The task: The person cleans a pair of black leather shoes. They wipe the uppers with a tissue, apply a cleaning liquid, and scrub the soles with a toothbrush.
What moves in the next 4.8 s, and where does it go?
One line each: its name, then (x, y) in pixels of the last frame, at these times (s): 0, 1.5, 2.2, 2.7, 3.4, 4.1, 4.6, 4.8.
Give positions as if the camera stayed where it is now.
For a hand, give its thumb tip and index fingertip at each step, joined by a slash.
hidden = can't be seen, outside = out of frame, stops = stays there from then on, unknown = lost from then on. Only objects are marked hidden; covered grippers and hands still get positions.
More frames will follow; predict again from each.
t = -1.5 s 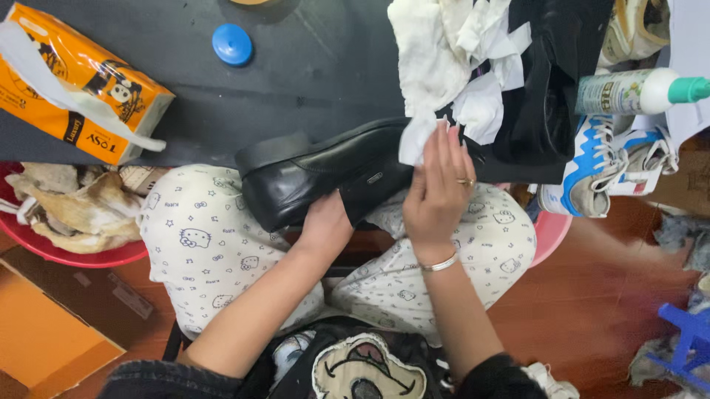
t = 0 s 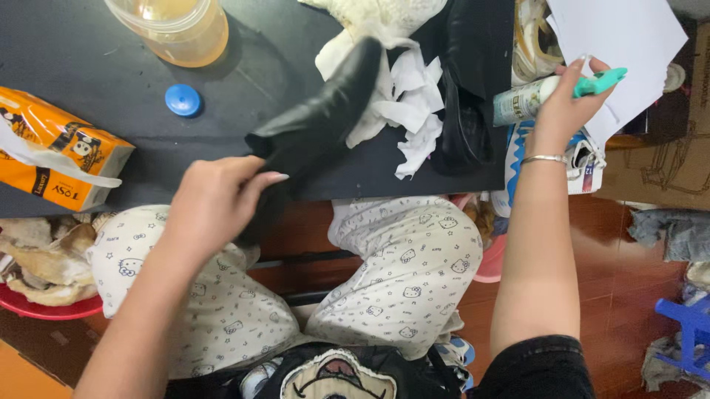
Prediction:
black leather shoe: (311, 127) (265, 162) (269, 160) (264, 178) (251, 145) (216, 177) stops
white spray bottle with green nozzle: (544, 98) (348, 213) (360, 211) (312, 224) (328, 260) (465, 47) (480, 29) (517, 6)
orange tissue pack: (55, 153) (55, 153) (55, 153) (55, 153) (55, 153) (55, 153) (23, 151) (72, 174)
white tissue: (44, 157) (44, 157) (44, 157) (44, 157) (44, 157) (44, 157) outside outside
left hand: (278, 179)/(260, 176) (278, 222)/(275, 222) (280, 222)/(278, 222) (292, 234)/(287, 214) (251, 217)/(263, 197) (198, 203)/(169, 208) (47, 177)/(39, 180) (11, 169)/(17, 161)
right hand: (580, 62)/(594, 56) (337, 151)/(348, 176) (337, 143)/(347, 163) (253, 167)/(299, 172) (350, 186)/(338, 213) outside outside outside

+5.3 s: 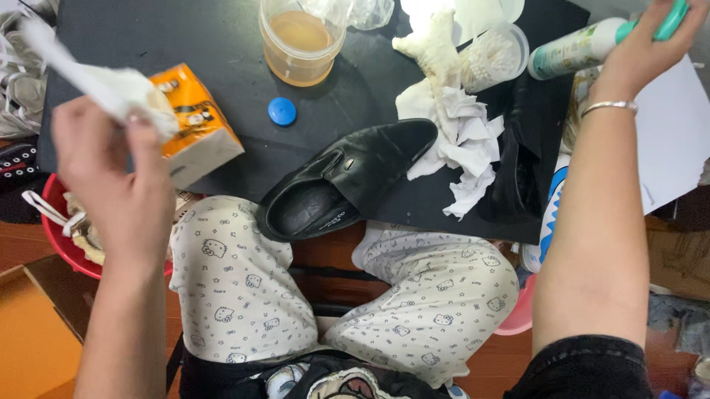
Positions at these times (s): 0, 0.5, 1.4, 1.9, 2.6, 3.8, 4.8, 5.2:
black leather shoe: (346, 177) (346, 177) (346, 177) (346, 177) (364, 153) (361, 179) (339, 202) (353, 181)
white spray bottle with green nozzle: (588, 47) (574, 26) (564, 21) (564, 21) hidden hidden hidden hidden
orange tissue pack: (189, 124) (174, 123) (186, 122) (179, 126) stops
white tissue: (111, 89) (125, 75) (172, 136) (475, 78) (367, 169) (330, 182) (342, 169) (302, 205)
left hand: (134, 118)/(138, 105) (126, 114)/(129, 120) (227, 180)/(163, 89) (241, 196)/(191, 150) (313, 170)/(348, 170) (356, 239)/(358, 229) (363, 244)/(363, 222) (365, 231)/(360, 223)
right hand: outside outside (194, 157)/(189, 109) (466, 103)/(477, 77) (380, 204)/(356, 174) (346, 219)/(343, 179) (347, 224)/(335, 188) (343, 223)/(329, 190)

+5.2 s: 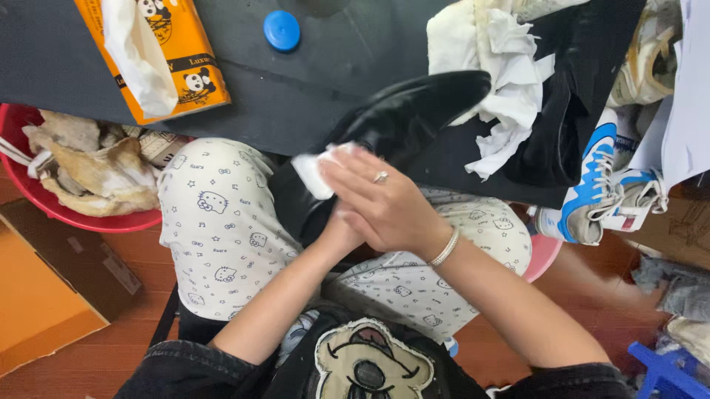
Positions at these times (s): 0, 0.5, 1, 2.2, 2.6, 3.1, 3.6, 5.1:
black leather shoe: (372, 139) (362, 150) (372, 124) stops
orange tissue pack: (155, 53) (155, 53) (155, 53) (155, 53) (155, 53) (155, 53) (155, 53) (171, 59)
white tissue: (319, 170) (427, 67) (405, 129) (363, 208) (389, 220) (431, 182) (404, 181) (525, 88)
white tissue: (139, 58) (139, 58) (139, 58) (139, 58) (139, 58) (139, 58) (139, 58) (158, 54)
left hand: (381, 195)/(376, 185) (371, 190)/(371, 183) (367, 153)/(363, 131) (363, 150)/(367, 138) (364, 150)/(363, 134) (369, 195)/(366, 177) (377, 204)/(383, 187) (148, 85)/(144, 74)
right hand: (363, 190)/(350, 151) (412, 125)/(411, 84) (404, 179)/(402, 146) (367, 215)/(373, 182) (393, 229)/(396, 198) (432, 200)/(446, 157) (412, 197)/(415, 180) (494, 112)/(545, 73)

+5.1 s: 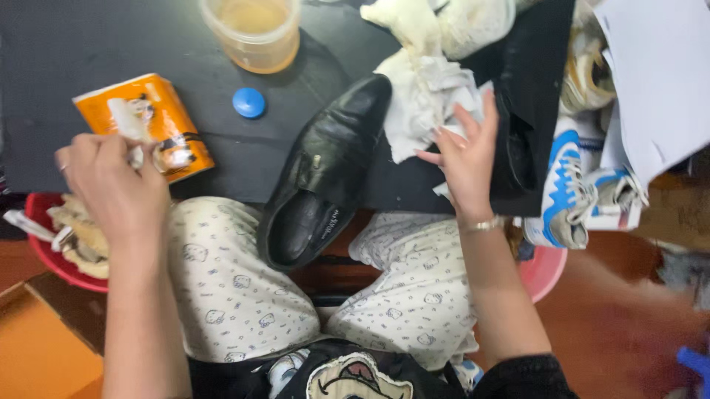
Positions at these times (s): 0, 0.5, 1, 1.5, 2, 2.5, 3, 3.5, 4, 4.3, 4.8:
black leather shoe: (325, 166) (325, 166) (325, 166) (317, 165) (329, 183) (356, 164) (326, 194) (360, 160) (317, 166) (306, 176) (327, 163)
orange tissue pack: (150, 127) (237, 112) (190, 130) stops
white tissue: (133, 127) (206, 128) (406, 119) (466, 136) (497, 149) (296, 177) (358, 148) (316, 193) (343, 156) (329, 126) (417, 87)
left hand: (123, 154)/(119, 146) (206, 149)/(175, 111) (227, 200)/(205, 169) (335, 172)/(331, 192) (348, 216)/(354, 197) (338, 211)/(333, 187) (343, 217)/(355, 190) (348, 215)/(352, 184) (346, 230)/(350, 200) (358, 225)/(350, 188) (359, 223)/(347, 183)
right hand: (442, 134)/(483, 92) (209, 162)/(200, 121) (388, 101)/(388, 81) (463, 136)/(466, 118) (497, 148)/(514, 131) (294, 206)/(288, 154) (324, 188)/(342, 143) (329, 212)/(312, 186) (339, 182)/(334, 143) (333, 169)/(329, 132) (375, 113)/(407, 79)

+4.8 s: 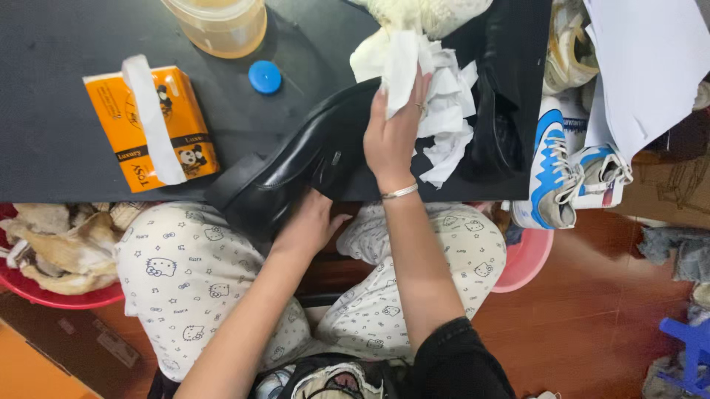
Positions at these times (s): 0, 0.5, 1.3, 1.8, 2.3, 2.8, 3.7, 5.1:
black leather shoe: (311, 155) (301, 147) (308, 130) (318, 198) (325, 153) (300, 142) (293, 162) (310, 172)
white tissue: (402, 69) (386, 58) (484, 71) (404, 124) (311, 196) (360, 188) (303, 102) (310, 132)
left hand: (348, 217)/(332, 175) (345, 211)/(330, 186) (324, 175)/(309, 171) (299, 173)/(283, 194) (269, 158)/(278, 180) (260, 139)/(259, 171) (218, 135)/(293, 138) (285, 150)/(293, 167)
right hand: (358, 98)/(390, 59) (346, 96)/(388, 57) (514, 63)/(488, 37) (372, 163)/(376, 114) (299, 256)/(281, 224) (419, 169)/(376, 150) (317, 118)/(308, 82) (339, 173)/(320, 159)

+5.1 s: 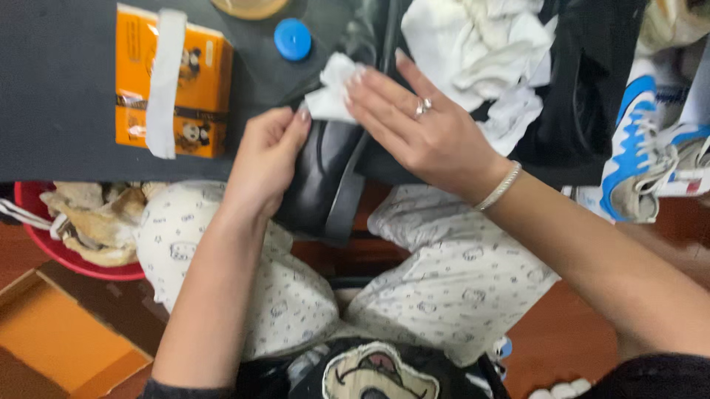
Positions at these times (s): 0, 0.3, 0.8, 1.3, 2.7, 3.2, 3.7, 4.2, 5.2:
black leather shoe: (335, 139) (337, 135) (364, 131) (360, 82) (350, 126) (326, 125) (332, 126) (332, 128) (310, 137)
black leather shoe: (582, 83) (582, 83) (582, 83) (582, 83) (582, 83) (582, 83) (582, 83) (668, 25) (400, 129)
white tissue: (335, 91) (342, 80) (385, 20) (375, 174) outside hidden hidden hidden hidden
left hand: (307, 113)/(316, 132) (315, 112)/(313, 141) (355, 139)/(336, 160) (359, 167)/(361, 152) (354, 201)/(363, 173) (363, 198)/(359, 178) (373, 181)/(360, 152) (309, 182)/(267, 116) (271, 211)/(254, 153)
right hand: (368, 141)/(346, 124) (380, 124)/(353, 105) (411, 88)/(394, 44) (412, 192)/(382, 165) (482, 62)/outside (362, 168)/(344, 116) (593, 74)/(679, 33) (663, 82)/(689, 45) (438, 193)/(440, 148)

